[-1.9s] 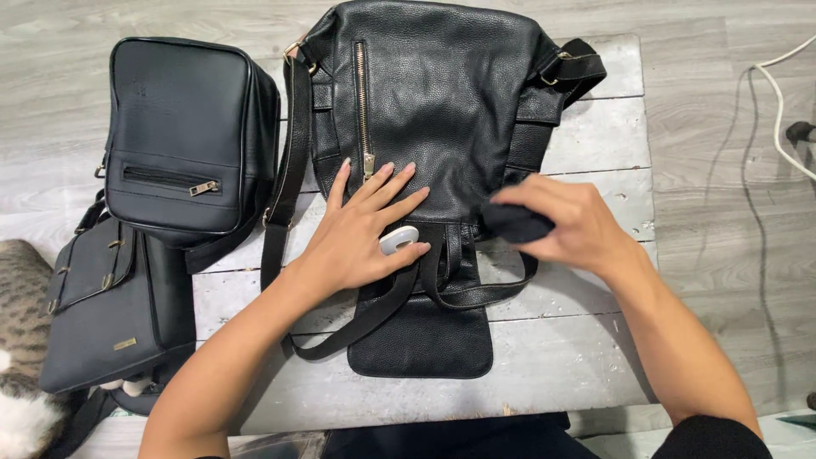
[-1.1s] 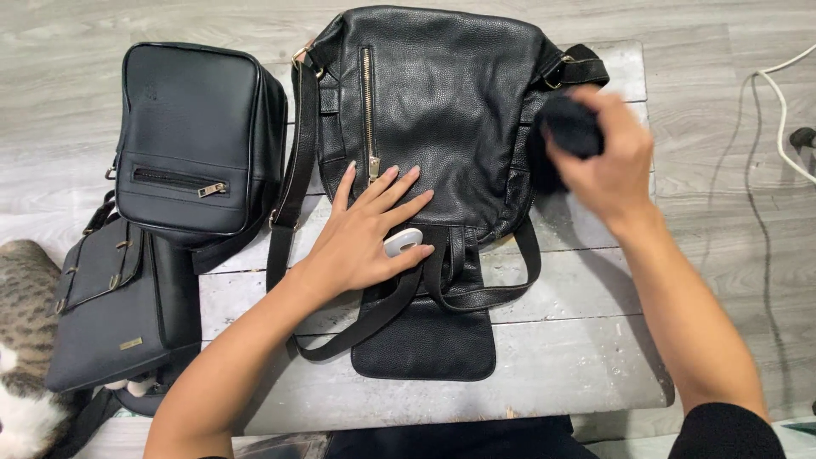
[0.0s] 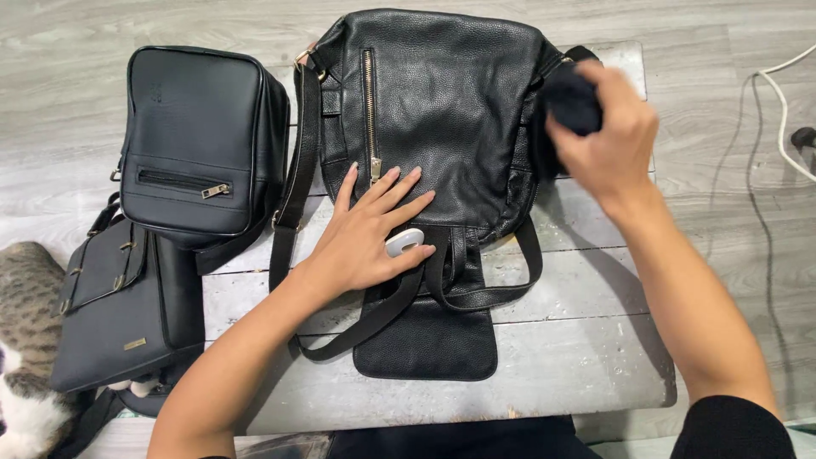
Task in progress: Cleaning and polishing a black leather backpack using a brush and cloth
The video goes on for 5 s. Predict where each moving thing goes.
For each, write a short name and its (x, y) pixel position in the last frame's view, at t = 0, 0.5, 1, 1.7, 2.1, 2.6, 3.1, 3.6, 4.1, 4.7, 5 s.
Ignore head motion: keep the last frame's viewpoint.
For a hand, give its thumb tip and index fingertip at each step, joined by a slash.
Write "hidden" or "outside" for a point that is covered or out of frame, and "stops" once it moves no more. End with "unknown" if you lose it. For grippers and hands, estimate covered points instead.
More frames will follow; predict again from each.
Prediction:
dark polishing cloth: (567, 108) (547, 118) (528, 158) (518, 187) (523, 185) (522, 194) (522, 199) (523, 191) (511, 223) (546, 117) (528, 206)
right hand: (551, 111)/(573, 71) (523, 123)/(544, 83) (513, 173)/(521, 130) (510, 206)/(506, 165) (512, 203)/(510, 160) (512, 209)/(521, 166) (507, 210)/(524, 173) (509, 201)/(525, 165) (498, 233)/(496, 197) (540, 126)/(543, 90) (518, 222)/(514, 181)

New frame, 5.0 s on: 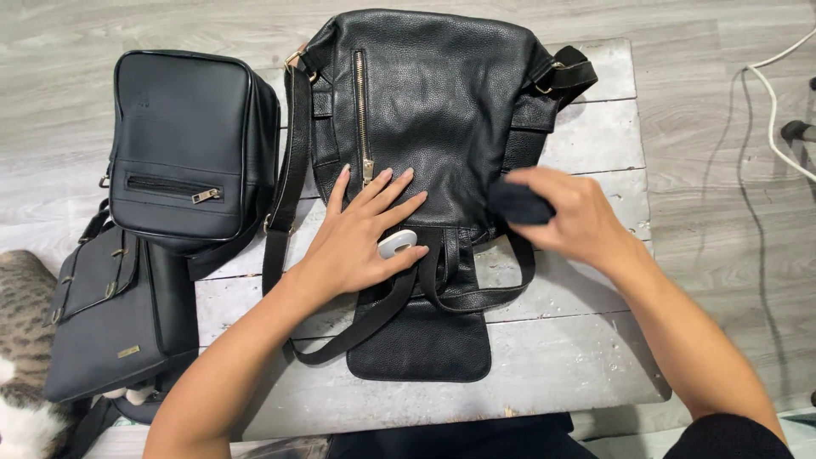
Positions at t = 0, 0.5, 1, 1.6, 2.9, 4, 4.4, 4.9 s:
black pebbled leather backpack: (428, 154) (428, 154) (428, 154) (428, 154) (428, 154) (428, 156) (417, 161) (403, 94)
dark polishing cloth: (519, 204) (545, 239) (589, 189) (493, 350) (560, 341) stops
white and grey handled brush: (395, 244) (394, 250) (371, 242) (365, 208) (585, 213) (476, 287) (496, 290) (667, 161)
left hand: (424, 255)/(427, 196) (422, 259)/(421, 202) (371, 262)/(354, 239) (372, 223)/(380, 193) (426, 314)/(382, 272) (380, 279)/(369, 223) (377, 256)/(364, 197) (342, 111)/(258, 25)
right hand: (509, 220)/(505, 180) (528, 220)/(530, 187) (610, 163)/(570, 155) (496, 373)/(473, 335) (520, 247)/(556, 241) (472, 217)/(486, 229) (473, 214)/(484, 229) (530, 120)/(570, 126)

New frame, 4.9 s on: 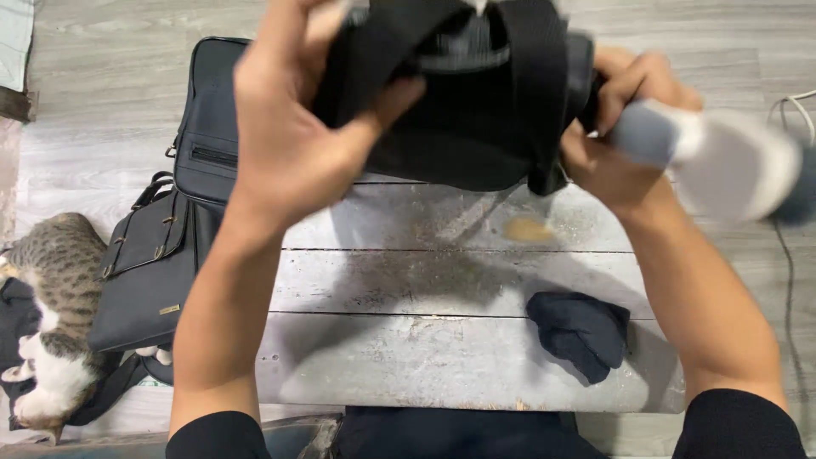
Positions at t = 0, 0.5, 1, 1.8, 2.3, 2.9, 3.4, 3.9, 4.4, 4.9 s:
black pebbled leather backpack: (456, 83) (484, 77) (521, 97) (445, 169) (449, 194) (448, 197) (455, 195) (447, 187) (451, 186) (444, 182)
white and grey handled brush: (699, 150) (782, 45) (796, 21) (639, 158) (604, 191) (642, 228) (640, 243) (580, 296) (710, 174) (626, 140)
left hand: (419, 80)/(369, 0) (404, 175)/(268, 10) (382, 153)/(371, 111) (331, 130)/(307, 62) (383, 148)/(347, 127) (426, 71)/(401, 79) (460, 182)/(430, 172) (444, 387)/(442, 358) (424, 271)/(381, 208) (390, 274)/(407, 212)
right hand: (573, 110)/(611, 117) (630, 24)/(747, 57) (688, 15)/(758, 39) (558, 186)/(595, 192) (559, 224)/(594, 239) (559, 214)/(613, 221) (554, 259)/(607, 246) (537, 291)/(544, 287) (602, 173)/(642, 207) (553, 186)/(602, 194)

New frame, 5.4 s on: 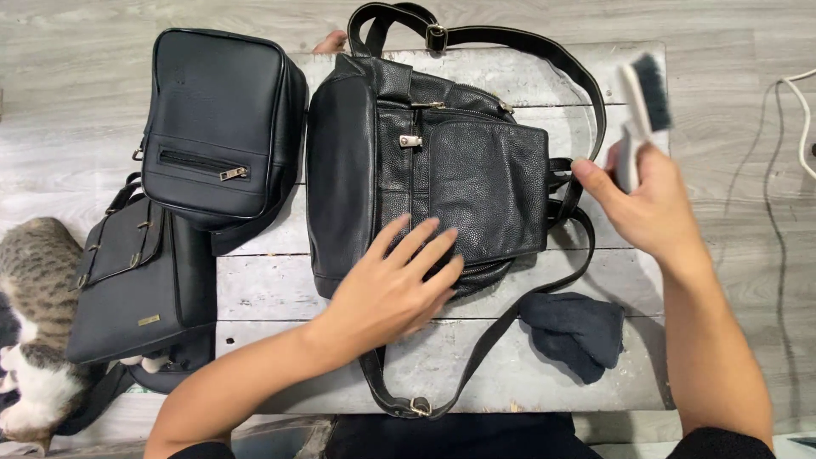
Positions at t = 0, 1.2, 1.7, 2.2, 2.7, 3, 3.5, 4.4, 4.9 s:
white and grey handled brush: (637, 115) (479, 193) (475, 110) (429, 172) (433, 180) (426, 187) (443, 145) (453, 183) (469, 237)
left hand: (453, 291)/(456, 262) (441, 262)/(475, 244) (449, 286)/(461, 254) (456, 292)/(474, 256) (451, 289)/(479, 259) (460, 290)/(487, 258) (459, 288)/(482, 261) (455, 293)/(468, 270) (451, 291)/(464, 275)
right hand: (578, 164)/(615, 184) (494, 210)/(505, 197) (473, 135)/(498, 114) (443, 164)/(459, 154) (450, 170)/(464, 159) (445, 170)/(456, 167) (452, 153)/(438, 127) (466, 195)/(448, 172) (482, 250)/(464, 232)

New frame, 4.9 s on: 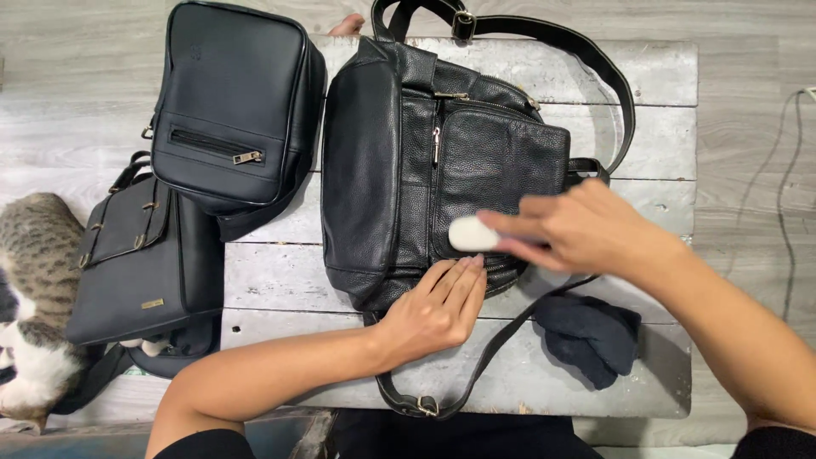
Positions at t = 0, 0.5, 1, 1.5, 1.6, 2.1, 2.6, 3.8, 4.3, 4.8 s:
white and grey handled brush: (492, 235) (500, 237) (517, 224) (520, 173) (518, 220) (527, 188) (557, 150) (587, 144) (573, 168) (537, 175)
right hand: (506, 249)/(486, 229) (510, 252)/(493, 229) (529, 236)/(508, 202) (530, 186)/(516, 151) (532, 234)/(509, 200) (537, 200)/(519, 163) (563, 167)/(556, 132) (590, 159)/(588, 127) (580, 184)/(573, 152) (544, 191)/(533, 155)

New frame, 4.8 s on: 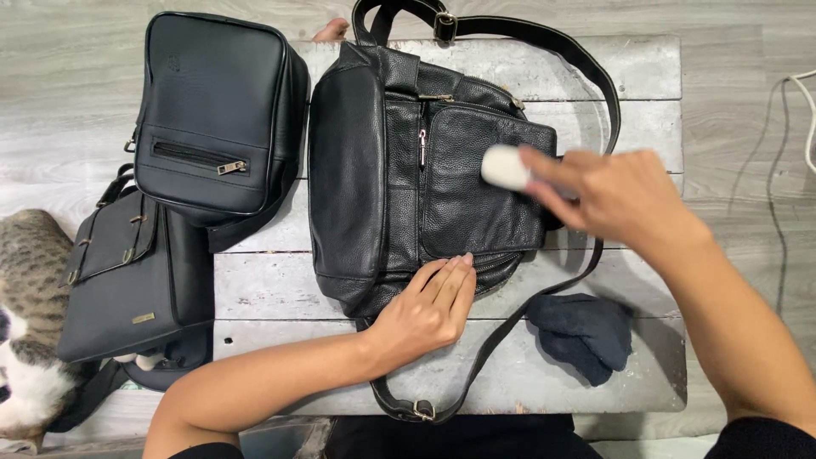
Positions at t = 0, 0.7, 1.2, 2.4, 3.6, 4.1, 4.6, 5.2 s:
white and grey handled brush: (523, 173) (515, 140) (514, 156) (464, 161) (463, 213) (462, 250) (506, 239) (490, 240)
right hand: (530, 189)/(519, 153) (523, 157)/(515, 125) (524, 170)/(510, 140) (473, 178)/(468, 157) (474, 223)/(458, 198) (469, 263)/(456, 244) (517, 256)/(500, 220) (499, 257)/(482, 221)

